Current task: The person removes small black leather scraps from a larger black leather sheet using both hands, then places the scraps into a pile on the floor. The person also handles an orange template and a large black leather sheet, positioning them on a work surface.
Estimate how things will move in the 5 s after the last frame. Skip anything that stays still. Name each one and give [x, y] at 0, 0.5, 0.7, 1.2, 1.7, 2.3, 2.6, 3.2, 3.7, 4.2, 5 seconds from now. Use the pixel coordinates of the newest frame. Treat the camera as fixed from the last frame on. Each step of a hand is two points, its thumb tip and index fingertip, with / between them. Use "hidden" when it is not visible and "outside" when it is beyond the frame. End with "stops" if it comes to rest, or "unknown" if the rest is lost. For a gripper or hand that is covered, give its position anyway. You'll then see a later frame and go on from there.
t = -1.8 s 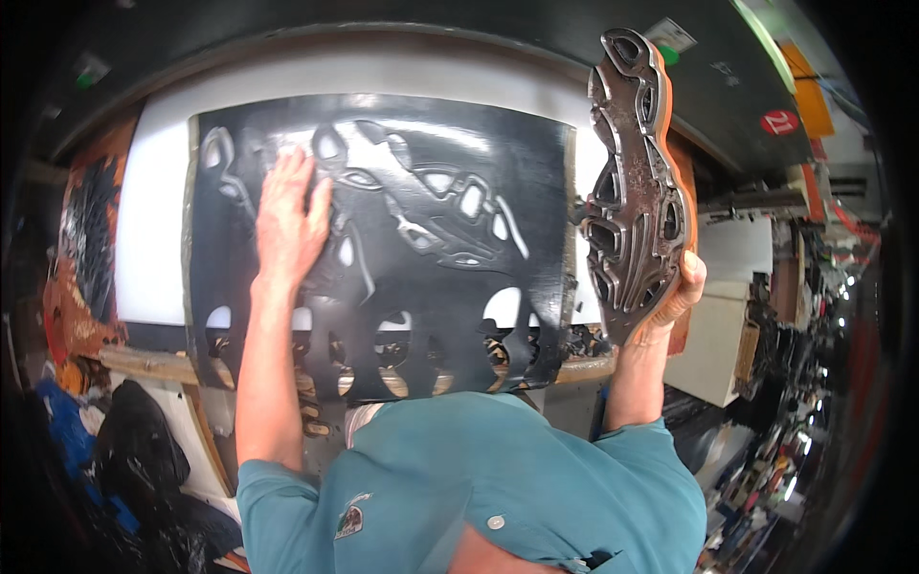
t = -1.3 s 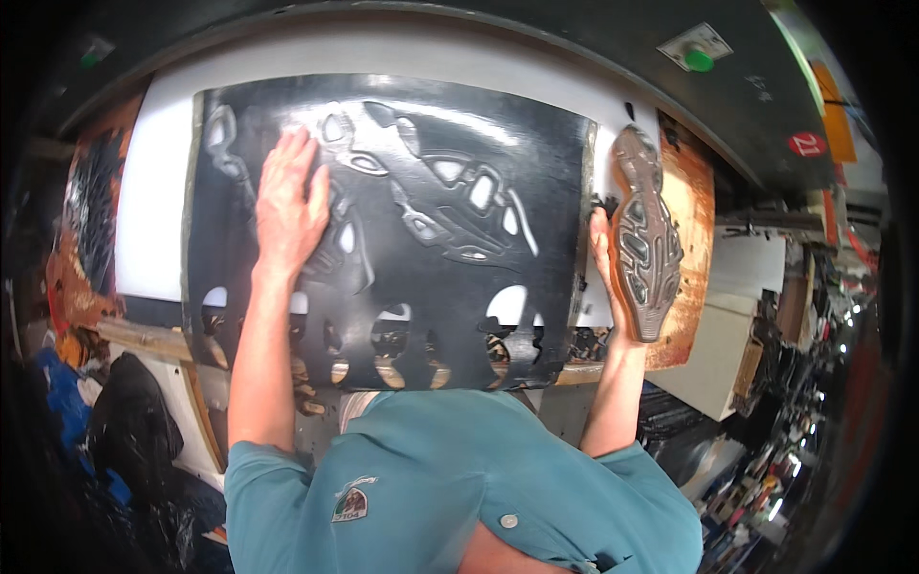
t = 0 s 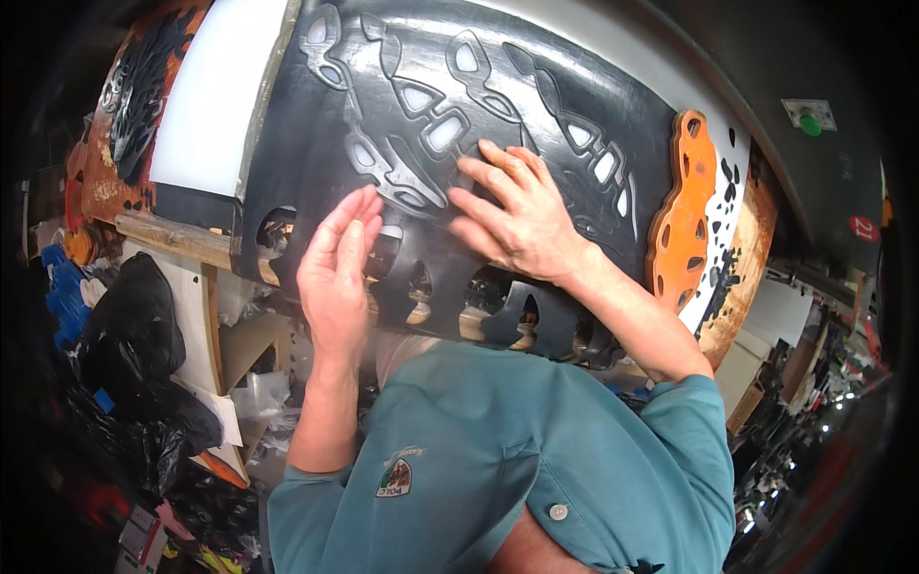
black leather perforated shoe upper: [405, 132] [413, 135] [413, 135] [411, 139] [409, 146] [407, 146] [425, 123] [414, 133] [779, 139] [627, 173] [656, 140]
black leather perforated shoe upper: [567, 151] [567, 151] [567, 151] [567, 151] [567, 151] [567, 151] [567, 151] [567, 151] [567, 151] [567, 151] [623, 168]
left hand: [350, 222]/[359, 190] [461, 175]/[420, 161] [465, 167]/[436, 156] [434, 159]/[437, 153] [376, 157]/[419, 178] [379, 172]/[405, 171] [332, 161]/[375, 163] [411, 177]/[408, 176] [230, 182]/[253, 170] [458, 244]/[465, 217] [620, 245]/[591, 203]
right hand: [467, 213]/[468, 182] [468, 157]/[445, 158] [467, 152]/[426, 154] [476, 135]/[423, 156] [468, 127]/[421, 161] [445, 145]/[419, 157] [488, 107]/[451, 129] [464, 137]/[436, 143] [822, 165]/[805, 138] [596, 256]/[603, 214] [664, 188]/[636, 179]

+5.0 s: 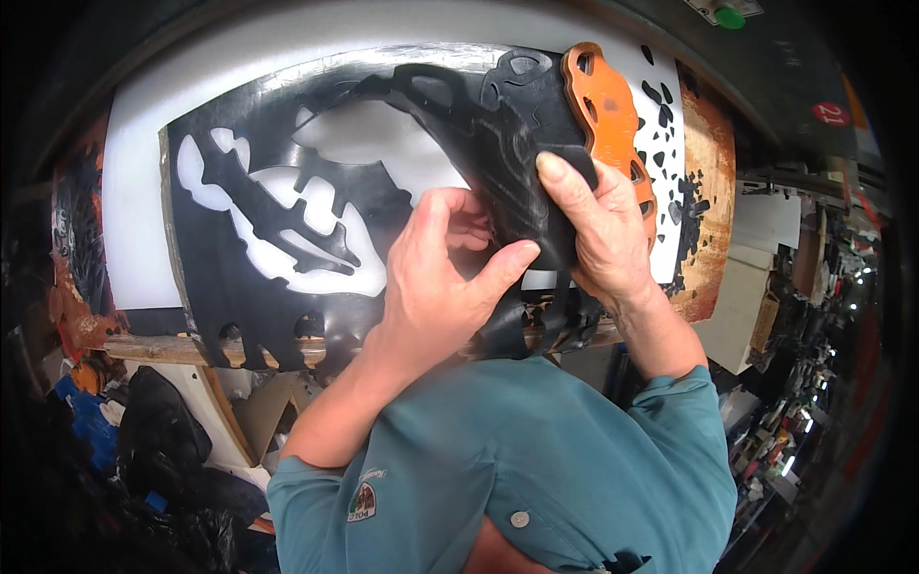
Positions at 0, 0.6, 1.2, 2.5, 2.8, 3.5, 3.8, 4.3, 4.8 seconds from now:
black leather perforated shoe upper: [495, 158] [480, 163] [452, 159] [449, 162] [447, 163] [442, 161] [451, 179] [486, 180] [467, 170]
left hand: [522, 243]/[480, 207] [519, 260]/[473, 222] [459, 212]/[434, 221] [460, 230]/[438, 216] [446, 249]/[429, 230] [464, 252]/[441, 231] [417, 195]/[413, 207] [197, 217]/[172, 196] [476, 235]/[475, 185]
right hand: [548, 163]/[515, 164] [555, 229]/[505, 208] [494, 222]/[486, 212] [497, 196]/[464, 213] [473, 205]/[455, 217] [469, 205]/[473, 213] [501, 194]/[474, 216] [575, 187]/[523, 180] [554, 211]/[494, 204]

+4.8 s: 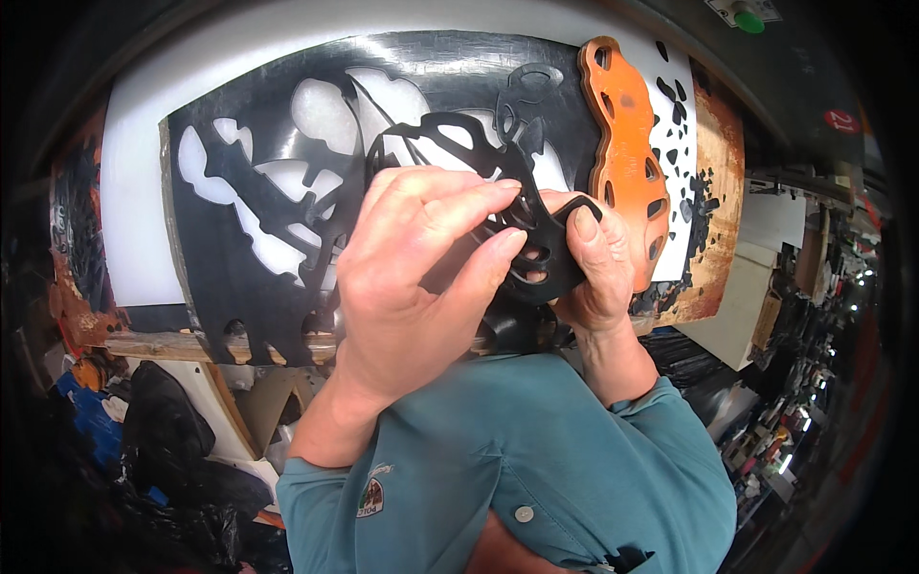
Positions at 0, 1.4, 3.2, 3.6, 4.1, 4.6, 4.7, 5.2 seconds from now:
orange cutting die template: [626, 158] [626, 158] [626, 158] [626, 158] [626, 158] [643, 164] [679, 204] [681, 186]
black leather sheet with cut-out holes: [345, 215] [345, 215] [345, 215] [345, 215] [345, 215] [454, 251] [454, 256] [431, 260]
black leather perforated shoe upper: [534, 115] [813, 191] [40, 265] [82, 225] hidden hidden hidden hidden
black leather perforated shoe upper: [495, 172] [816, 194] [40, 265] [82, 225] hidden hidden hidden hidden
left hand: [502, 239]/[505, 189] [395, 225]/[396, 217] unknown
right hand: [583, 218]/[521, 207] [873, 227]/[866, 199] [551, 171]/[547, 177] [547, 175]/[545, 180] [583, 219]/[642, 173] [625, 255]/[655, 179] [673, 274]/[675, 196] [735, 244]/[662, 169]

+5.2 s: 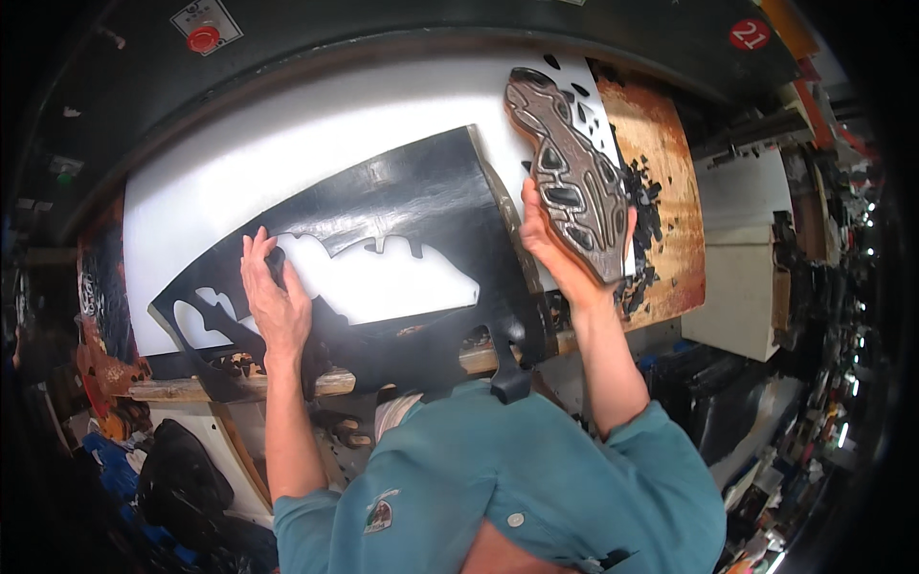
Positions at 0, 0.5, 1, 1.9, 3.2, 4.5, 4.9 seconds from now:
orange cutting die template: [569, 175] [448, 182] [454, 200] [454, 200] [498, 189] [603, 192] [603, 192]
black leather sheet with cut-out holes: [359, 294] [357, 285] [357, 285] [357, 285] [360, 293] [380, 417] [429, 411]
small black leather scraps: [586, 115] [586, 115] [590, 107] [638, 190] stops
left hand: [283, 264]/[270, 238] [280, 267]/[265, 242] [277, 271]/[262, 247] [272, 272]/[256, 247] [284, 272]/[268, 248] [333, 410]/[327, 407] [339, 418]/[335, 410]
right hand: [654, 209]/[555, 169] [452, 265]/[477, 194] [572, 133]/[576, 113] [544, 241]/[529, 215] [523, 263]/[523, 177] [476, 447]/[481, 442] [480, 510]/[487, 504]

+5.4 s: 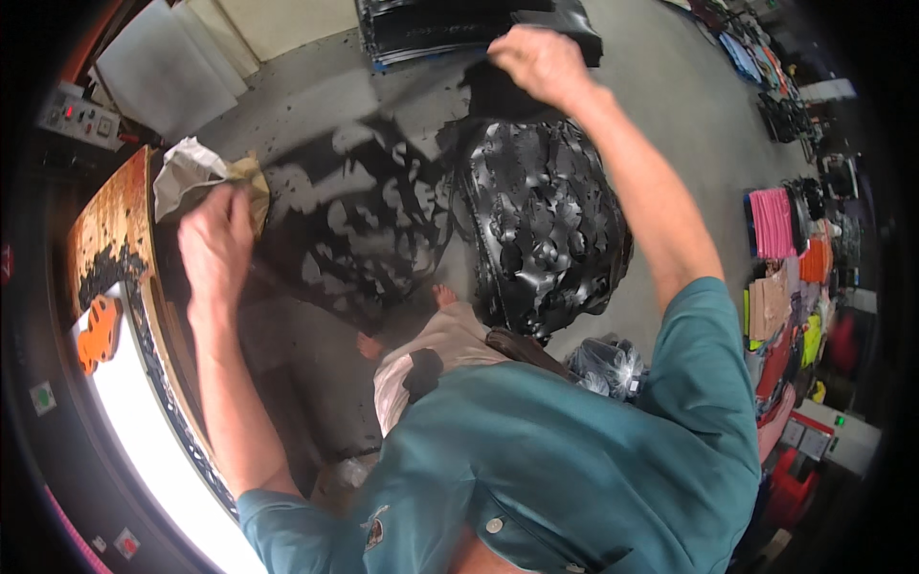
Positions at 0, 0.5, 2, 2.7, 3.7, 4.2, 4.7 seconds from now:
black leather sheet with cut-out holes: [366, 215] [554, 33] [550, 165] stops
large uncut black leather sheet: [452, 17] [452, 17] [452, 17] [452, 17] outside outside outside
left hand: [243, 189]/[236, 205] [614, 53]/[581, 42] [380, 77]/[383, 82] outside [409, 3]/outside outside outside
right hand: [500, 56]/[495, 49] [808, 73]/[803, 55] [503, 171]/[505, 174] outside outside outside outside

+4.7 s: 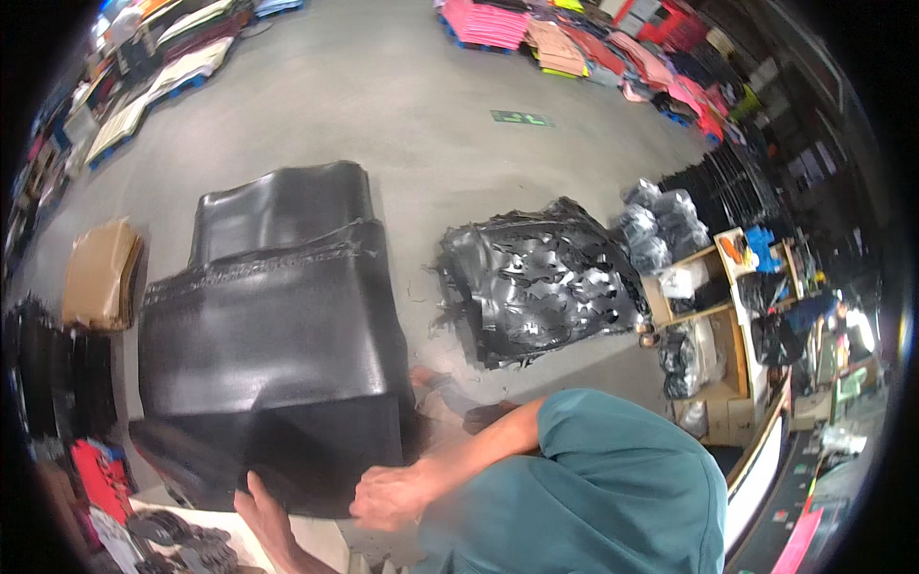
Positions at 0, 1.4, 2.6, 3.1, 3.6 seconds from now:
large uncut black leather sheet: [273, 452] [381, 457] [529, 452] [652, 415] [754, 443]
left hand: [249, 473]/[258, 476] outside [645, 401]/[634, 404] [694, 320]/[687, 319] [740, 356]/[742, 355]
right hand: [365, 524]/[379, 511] [340, 244]/[333, 269] [489, 557]/[482, 554] [697, 510]/[690, 516] unknown

